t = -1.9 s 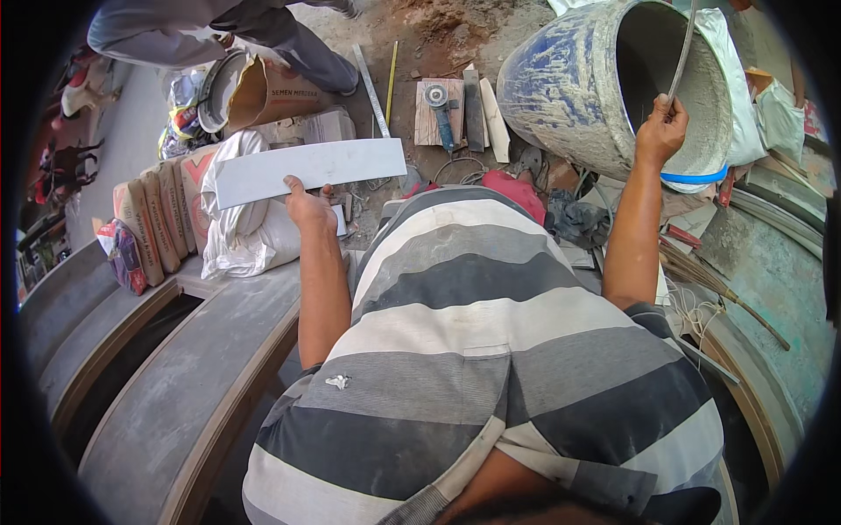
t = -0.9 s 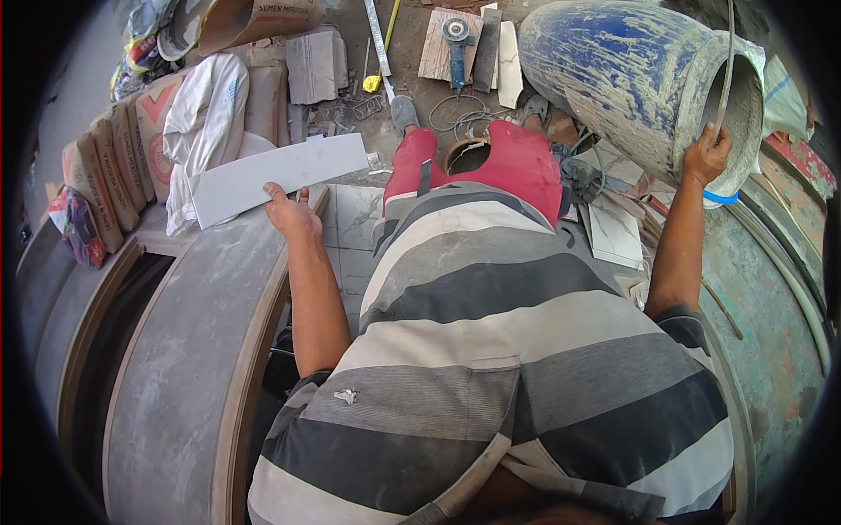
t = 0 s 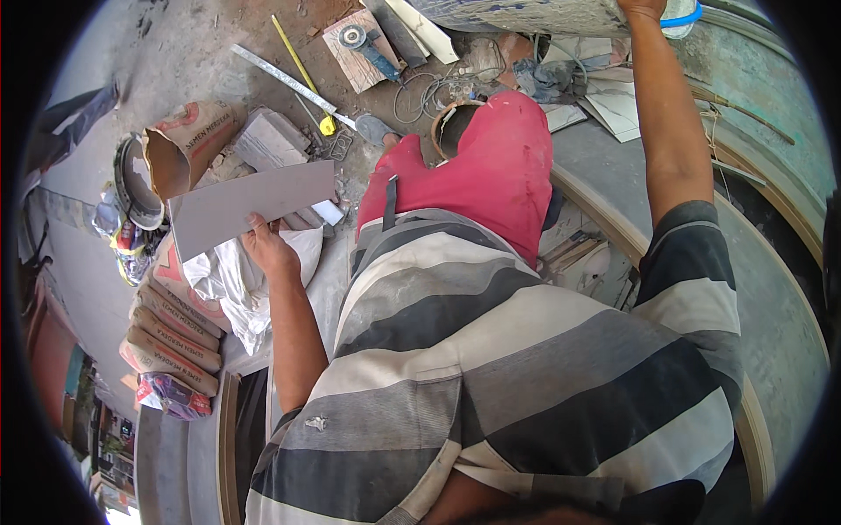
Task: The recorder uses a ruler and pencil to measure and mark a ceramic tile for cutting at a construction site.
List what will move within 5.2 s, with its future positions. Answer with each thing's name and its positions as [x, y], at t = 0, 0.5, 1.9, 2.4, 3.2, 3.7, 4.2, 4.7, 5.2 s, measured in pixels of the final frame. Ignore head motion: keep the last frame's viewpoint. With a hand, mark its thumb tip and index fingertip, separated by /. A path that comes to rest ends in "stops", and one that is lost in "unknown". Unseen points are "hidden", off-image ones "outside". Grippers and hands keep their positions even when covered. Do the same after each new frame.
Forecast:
long white ceramic tile: [252, 205] [260, 178] [328, 130] [417, 78] [490, 94] [452, 103] [335, 119] [305, 195] [256, 234]
thin narrow tile strip: hidden hidden [479, 99] [556, 193] [548, 280] [617, 274] [675, 165] [622, 114] outside
orange mortar bucket: [459, 127] [459, 127] [467, 145] [520, 223] [501, 309] [560, 291] [574, 176] [551, 134] [381, 43]
left hand: [249, 211]/[251, 199] [258, 185]/[264, 175] [329, 127]/[317, 130] [416, 81]/[404, 59] [492, 98]/[481, 82] [442, 108]/[436, 103] [318, 140]/[322, 135] [312, 208]/[315, 200] [260, 245]/[265, 235]
right hand: outside outside [472, 145]/[470, 147] [523, 244]/[522, 244] [520, 321]/[522, 322] [577, 328]/[574, 332] [629, 213]/[618, 212] [593, 191]/[584, 182] [403, 3]/[413, 8]

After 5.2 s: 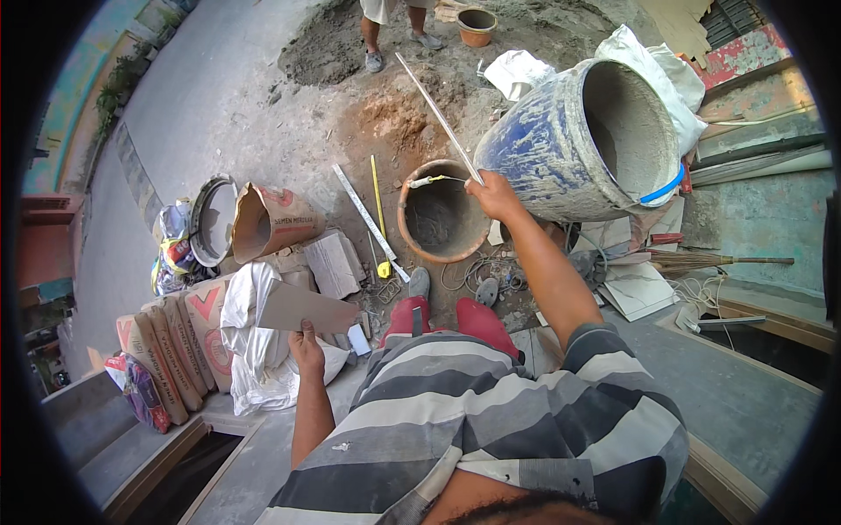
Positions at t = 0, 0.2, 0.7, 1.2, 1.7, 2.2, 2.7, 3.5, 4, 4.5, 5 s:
long white ceramic tile: [307, 310] [294, 324] [303, 316] [312, 274] [357, 302] [385, 333] [381, 304] [399, 239] [407, 231] [420, 236] [454, 269]
thin narrow tile strip: [439, 118] [431, 64] [482, 97] [522, 303] [535, 298] [554, 295] [538, 260] hidden hidden hidden hidden
orange mortar bucket: [444, 211] [448, 158] [468, 121] [468, 121] [468, 121] hidden hidden hidden hidden hidden hidden
blue angle grinder: [437, 220] [437, 220] [437, 220] [437, 220] [437, 220] [437, 220] [437, 220] [437, 220] [434, 211] [494, 240] [529, 250]
left hand: [308, 318]/[313, 316] [291, 332]/[297, 329] [301, 322]/[301, 318] [305, 282]/[309, 279] [340, 307]/[339, 302] [370, 341]/[361, 336] [362, 309]/[362, 307] [378, 229]/[383, 230] [388, 218]/[393, 219] [405, 228]/[412, 230] [458, 267]/[455, 267]
right hand: [467, 183]/[472, 188] [456, 124]/[461, 132] [493, 143]/[497, 148] [532, 353]/[541, 354] [551, 332]/[552, 337] [550, 312]/[545, 311] [529, 275]/[530, 274] [452, 236]/[459, 229] [439, 229]/[449, 217] [512, 260]/[512, 242] [523, 267]/[533, 264]

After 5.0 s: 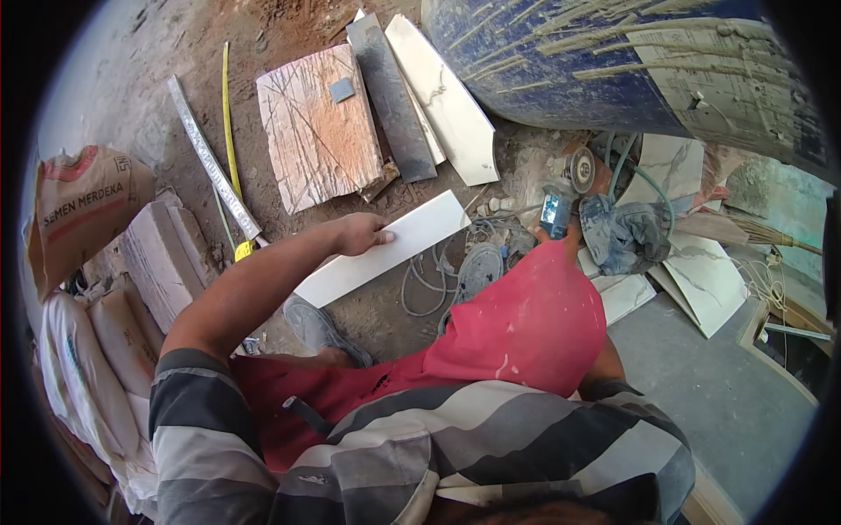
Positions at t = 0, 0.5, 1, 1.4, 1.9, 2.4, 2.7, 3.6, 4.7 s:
long white ceramic tile: [384, 248] [403, 230] [384, 228] [388, 226] [372, 239] stops
blue angle grinder: [564, 196] [555, 178] [541, 178] [543, 170] [536, 184] stops
dark grey tile strip: [392, 98] [392, 98] [392, 98] [392, 98] [392, 98] [387, 96] [379, 86] [386, 108] [386, 108]
narrow white marbled tile offcut: [424, 121] [424, 121] [424, 121] [424, 121] [424, 121] [401, 94] [383, 86] [402, 81] [409, 80]
notched white marbled tile offcut: [444, 100] [444, 100] [444, 100] [444, 100] [444, 100] [444, 100] [444, 100] [448, 96] [443, 129]
left hand: [395, 239]/[389, 234] [400, 225]/[386, 220] [384, 231]/[372, 215] [385, 231]/[376, 213] [384, 233]/[375, 214] [387, 247]/[377, 228] [392, 248]/[384, 233] [312, 230]/[310, 215] [219, 342]/[221, 332]
right hand: [537, 229]/[553, 221] [529, 195]/[547, 199] [520, 194]/[556, 183] [519, 184]/[548, 170] [435, 181]/[441, 152] [407, 159]/[421, 138] [403, 159]/[410, 133] [479, 143]/[500, 134] [368, 21]/[370, 18]

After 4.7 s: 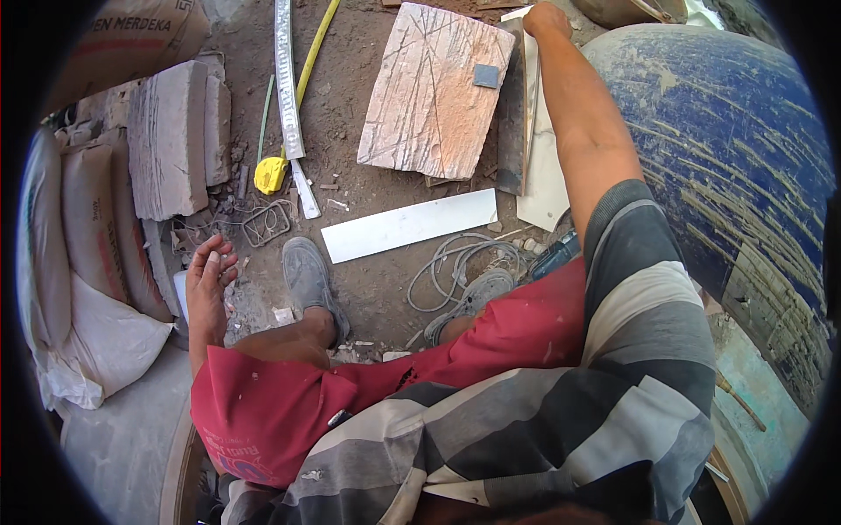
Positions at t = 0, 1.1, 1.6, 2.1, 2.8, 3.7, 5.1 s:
narrow white marbled tile offcut: [528, 92] [567, 134] [580, 127] [572, 126] [561, 132] [545, 122] [545, 122]
scored pinkish block: [435, 92] [435, 92] [435, 92] [435, 92] [448, 89] [344, 86] [329, 63]
left hand: [213, 253]/[219, 239] [288, 151]/[303, 140] [357, 122]/[373, 114] [335, 152]/[344, 147] [385, 118]/[382, 106] [298, 87]/[293, 69] [298, 58]/[301, 41]
right hand: [536, 20]/[537, 17] [626, 13]/[613, 2] [642, 13]/[637, 2] [585, 39]/[598, 34] [578, 51]/[595, 40] [377, 79]/[417, 77] [302, 63]/[341, 19]

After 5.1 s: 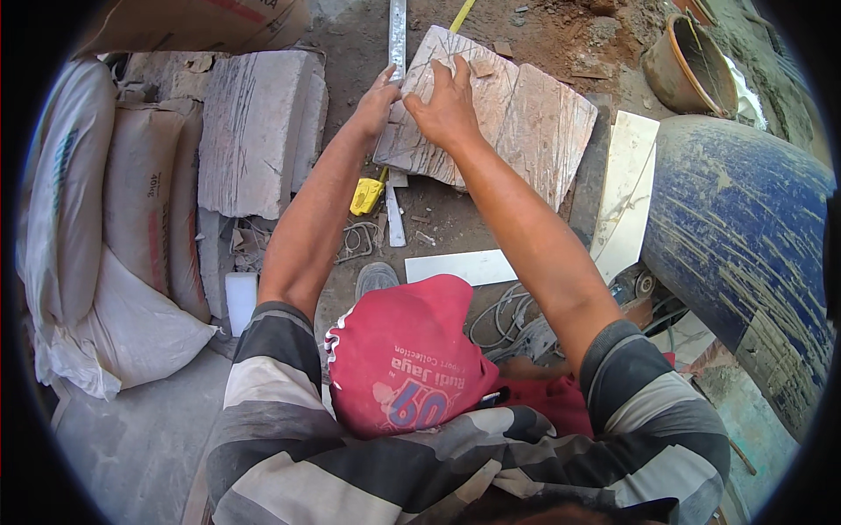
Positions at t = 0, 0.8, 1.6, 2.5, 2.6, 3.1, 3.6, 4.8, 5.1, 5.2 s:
long white ceramic tile: [473, 268] [473, 268] [473, 268] [473, 268] [472, 271] [475, 267] [500, 181] [491, 158] stops
scored pinkish block: [447, 108] [439, 102] [439, 99] [450, 90] stops
long metal ruler: [397, 37] [397, 37] [342, 86] [368, 75] stops
yellow tape measure: [367, 196] [367, 196] [339, 201] [358, 193] stops
left hand: [400, 90]/[395, 70] [377, 125]/[373, 131] [347, 131]/[355, 135] [427, 274]/[439, 242] [429, 296]/[451, 261] [412, 287]/[443, 250] [422, 174]/[474, 138] [441, 153]/[432, 112] [398, 138]/[374, 104] [354, 147]/[326, 120]
right hand: [410, 97]/[451, 62] [407, 176]/[390, 139] [406, 179]/[387, 139] [526, 271]/[523, 253] [534, 281]/[527, 254] [529, 279]/[528, 241] [546, 221]/[562, 181] [532, 160]/[565, 133] [558, 179]/[584, 159] [563, 189]/[583, 166]

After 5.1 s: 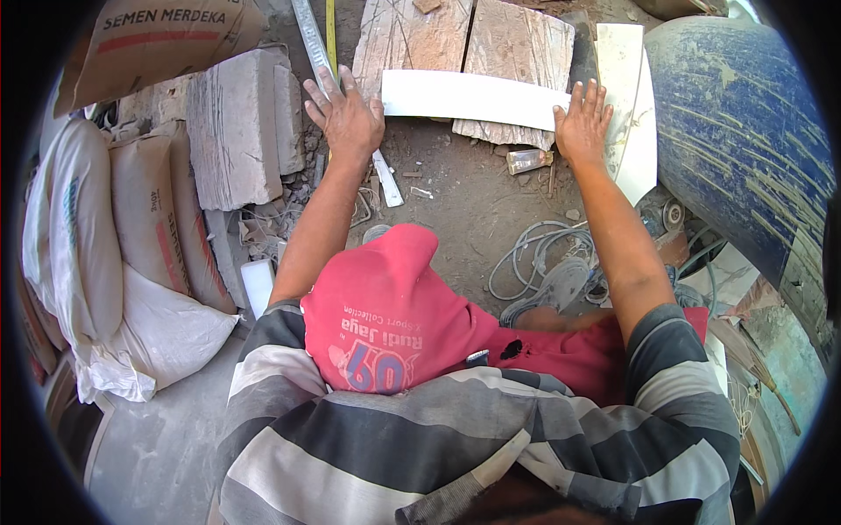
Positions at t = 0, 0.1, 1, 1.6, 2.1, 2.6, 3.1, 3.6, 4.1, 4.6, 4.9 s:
long white ceramic tile: [476, 97] [476, 97] [476, 97] [476, 97] [476, 97] [476, 97] [476, 97] [476, 97] [480, 99] [498, 100] [493, 99]
thin narrow tile strip: hidden hidden hidden hidden [647, 253] [616, 232] [487, 105] [467, 94] [494, 78] [531, 48] [517, 57]
left hand: [374, 99]/[342, 73] [332, 117]/[299, 99] [322, 92]/[325, 76] [399, 75]/[403, 67] [599, 262]/[587, 238] [563, 198]/[550, 200] [394, 100]/[394, 105] [391, 86]/[390, 92] [411, 119]/[410, 57] [425, 125]/[436, 67] [425, 132]/[434, 73]
right hand: [556, 109]/[580, 84] [563, 119]/[579, 90] [628, 264]/[634, 273] [611, 270]/[607, 267] [611, 255]/[614, 245] [595, 262]/[572, 248] [577, 161]/[580, 143] [538, 112]/[539, 99] [555, 110]/[559, 101] [585, 105]/[590, 95] [579, 106]/[583, 97]

